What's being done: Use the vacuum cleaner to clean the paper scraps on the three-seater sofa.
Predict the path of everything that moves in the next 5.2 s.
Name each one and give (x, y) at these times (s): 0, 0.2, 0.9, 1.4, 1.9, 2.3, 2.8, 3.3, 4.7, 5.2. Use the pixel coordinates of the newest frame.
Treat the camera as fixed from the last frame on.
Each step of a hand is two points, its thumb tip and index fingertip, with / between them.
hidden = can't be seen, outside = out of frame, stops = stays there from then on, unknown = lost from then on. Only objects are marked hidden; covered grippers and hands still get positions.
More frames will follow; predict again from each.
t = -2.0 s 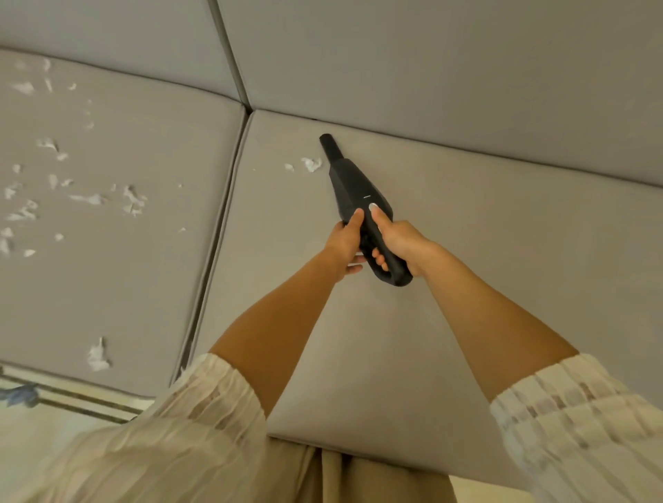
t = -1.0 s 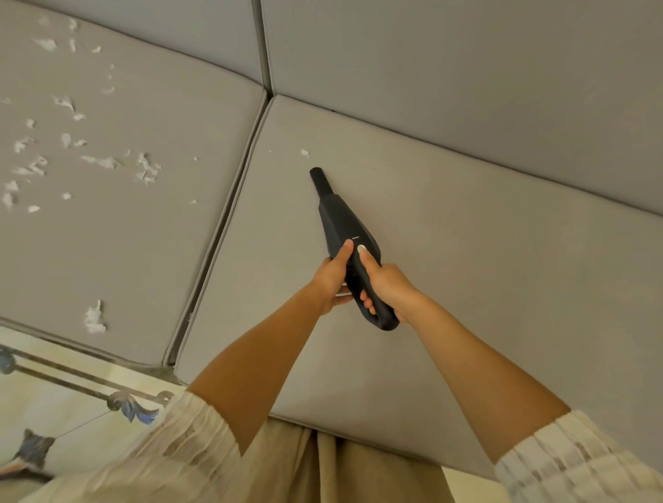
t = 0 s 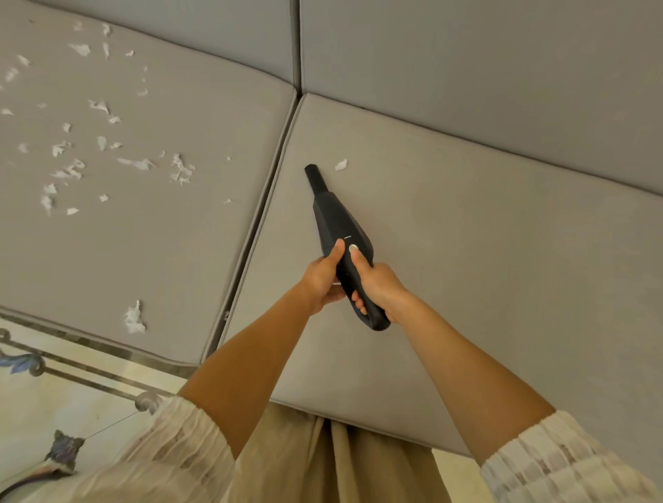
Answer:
black vacuum motor body with handle: (360, 278) (381, 305) (372, 287) (350, 223) (406, 235) (459, 301) (417, 411) (258, 457) (198, 480) (211, 485)
black vacuum dust box with nozzle: (329, 211) (352, 236) (353, 213) (334, 157) (398, 168) (452, 235) (373, 355) (193, 406) (179, 417) (185, 406)
left hand: (343, 242)/(348, 261) (364, 269)/(368, 286) (361, 256)/(358, 263) (340, 189)/(342, 208) (400, 196)/(398, 218) (456, 261)/(451, 284) (397, 376)/(402, 394) (233, 429)/(248, 436) (178, 443)/(207, 446) (196, 445)/(203, 424)
right hand: (353, 246)/(347, 285) (376, 275)/(367, 313) (370, 265)/(359, 295) (348, 195)/(337, 231) (407, 205)/(388, 241) (465, 273)/(440, 308) (406, 384)/(406, 424) (237, 440)/(250, 469) (179, 475)/(173, 501) (199, 471)/(197, 494)

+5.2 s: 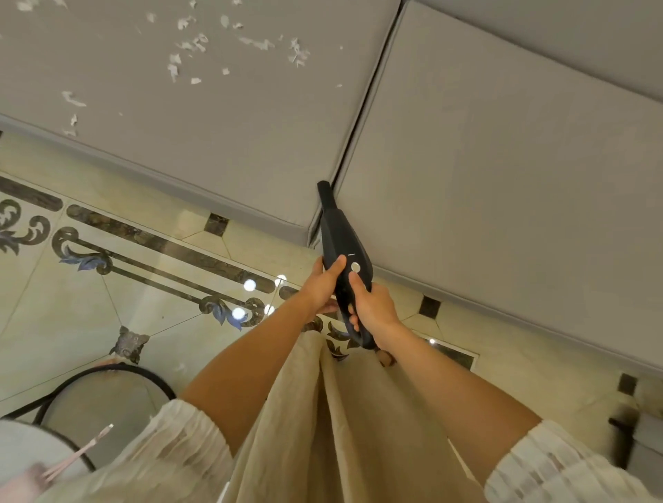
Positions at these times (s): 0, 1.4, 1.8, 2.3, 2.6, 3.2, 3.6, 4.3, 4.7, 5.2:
black vacuum motor body with handle: (356, 292) (382, 131) (392, 108) (445, 96) (474, 173) outside outside outside outside outside
black vacuum dust box with nozzle: (335, 225) (365, 78) (364, 60) (421, 9) (453, 43) outside outside outside outside outside
left hand: (345, 258)/(336, 257) (367, 105)/(360, 117) (371, 89)/(365, 107) (419, 63)/(409, 101) (460, 97)/(449, 135) outside outside outside outside outside
right hand: (354, 271)/(346, 297) (375, 118)/(368, 144) (390, 101)/(377, 125) (440, 91)/(417, 117) (475, 157)/(443, 189) outside outside outside outside outside

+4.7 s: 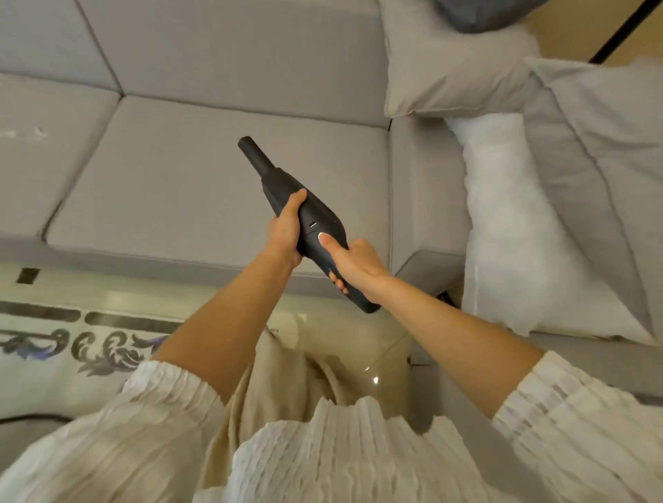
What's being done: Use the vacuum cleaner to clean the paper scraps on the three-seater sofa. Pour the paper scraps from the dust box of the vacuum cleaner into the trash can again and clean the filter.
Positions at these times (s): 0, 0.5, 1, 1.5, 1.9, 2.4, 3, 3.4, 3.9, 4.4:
black vacuum motor body with handle: (338, 258) (322, 390) outside outside outside (330, 499) (343, 490) outside stops
black vacuum dust box with nozzle: (281, 187) (224, 341) outside outside outside outside outside outside outside outside
left hand: (311, 193)/(312, 209) (270, 319)/(266, 321) outside outside outside (276, 483)/(282, 478) (274, 489)/(282, 480) outside outside outside
right hand: (323, 234)/(327, 262) (295, 362)/(311, 390) outside outside outside (327, 483)/(329, 493) (339, 484)/(346, 482) outside outside outside

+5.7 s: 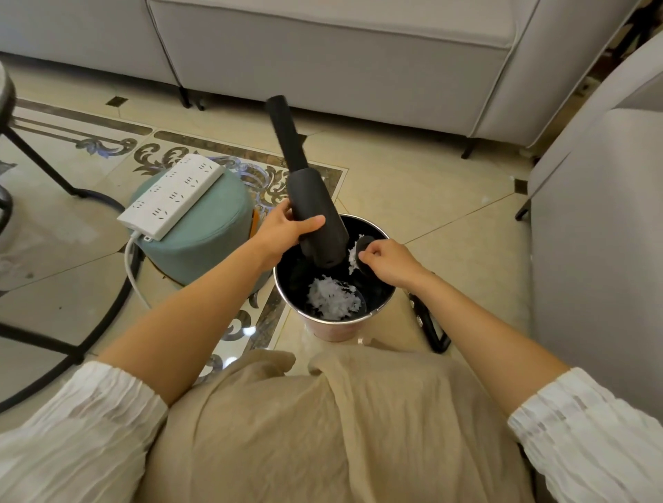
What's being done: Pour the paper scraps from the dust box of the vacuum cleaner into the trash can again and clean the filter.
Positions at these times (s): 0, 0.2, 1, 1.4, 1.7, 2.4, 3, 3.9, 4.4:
black vacuum dust box with nozzle: (312, 202) (286, 206) (234, 276) (253, 338) (258, 342) (258, 342) (258, 342) (266, 347) (243, 290)
white pleated filter with black rim: (360, 254) (354, 252) (316, 258) (311, 269) (314, 267) (335, 257) (353, 246) (320, 266) (317, 257)
left hand: (323, 217)/(309, 203) (290, 196)/(290, 209) (247, 275)/(228, 275) (268, 345)/(243, 332) (243, 258)/(241, 246) (325, 238)/(333, 250) (344, 262)/(345, 245) (277, 332)/(253, 329) (253, 266)/(245, 283)
right hand: (360, 251)/(365, 268) (357, 246)/(363, 265) (322, 241)/(338, 256) (315, 254)/(320, 266) (320, 254)/(325, 270) (340, 245)/(346, 266) (363, 232)/(357, 248) (324, 254)/(323, 257) (320, 244)/(320, 250)

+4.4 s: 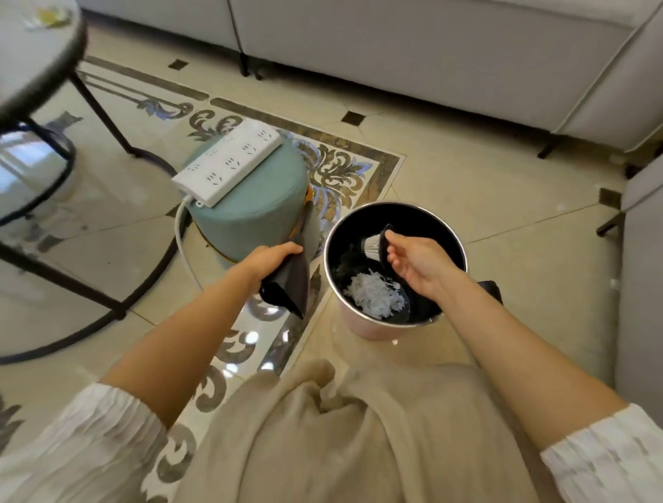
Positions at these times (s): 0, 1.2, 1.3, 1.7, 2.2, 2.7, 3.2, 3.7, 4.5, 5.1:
black vacuum motor body with handle: (490, 295) (490, 295) (490, 295) (490, 295) (490, 295) (490, 295) (490, 295) (490, 295) (490, 295) (487, 321)
black vacuum dust box with nozzle: (290, 272) (427, 169) (437, 175) (432, 166) (427, 159) (433, 156) (420, 168) (433, 169) (436, 174) (483, 183)
white pleated filter with black rim: (377, 247) (449, 187) (448, 187) (434, 170) (424, 165) (427, 166) (410, 176) (417, 177) (417, 175) (464, 187)
left hand: (303, 247)/(292, 264) (413, 138)/(429, 165) (415, 146)/(438, 171) (408, 163)/(437, 172) (404, 153)/(433, 164) (404, 130)/(441, 156) (406, 149)/(430, 167) (419, 156)/(444, 175) (420, 151)/(438, 162) (451, 175)/(454, 184)
right hand: (383, 233)/(382, 240) (454, 171)/(447, 183) (453, 166)/(445, 179) (430, 151)/(424, 168) (422, 149)/(409, 166) (420, 148)/(408, 163) (443, 150)/(430, 165) (412, 196)/(432, 154) (472, 146)/(443, 166) (481, 355)/(501, 355)

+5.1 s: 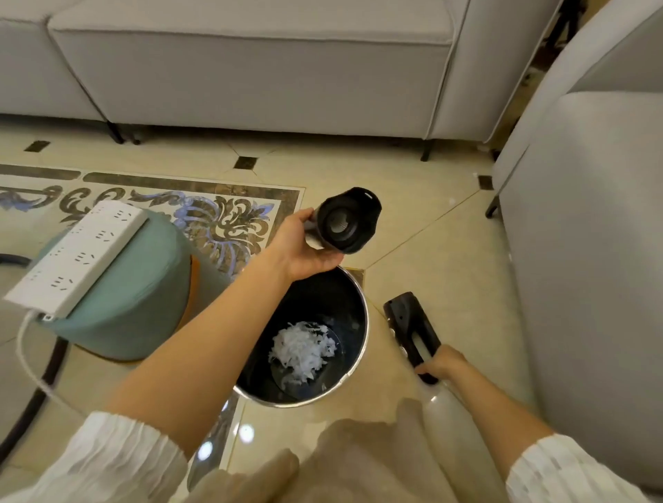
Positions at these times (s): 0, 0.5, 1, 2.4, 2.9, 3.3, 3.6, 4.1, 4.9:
black vacuum motor body with handle: (413, 335) (408, 322) (400, 253) hidden hidden hidden hidden outside outside
black vacuum dust box with nozzle: (343, 221) (349, 240) (314, 189) hidden hidden outside outside outside outside
white pleated filter with black rim: (340, 221) (348, 240) (319, 193) hidden hidden hidden hidden hidden hidden
left hand: (323, 213)/(331, 220) (331, 211)/(356, 227) (302, 153)/(323, 178) unknown
right hand: (417, 372)/(436, 364) (401, 348)/(414, 345) (402, 280)/(401, 270) unknown

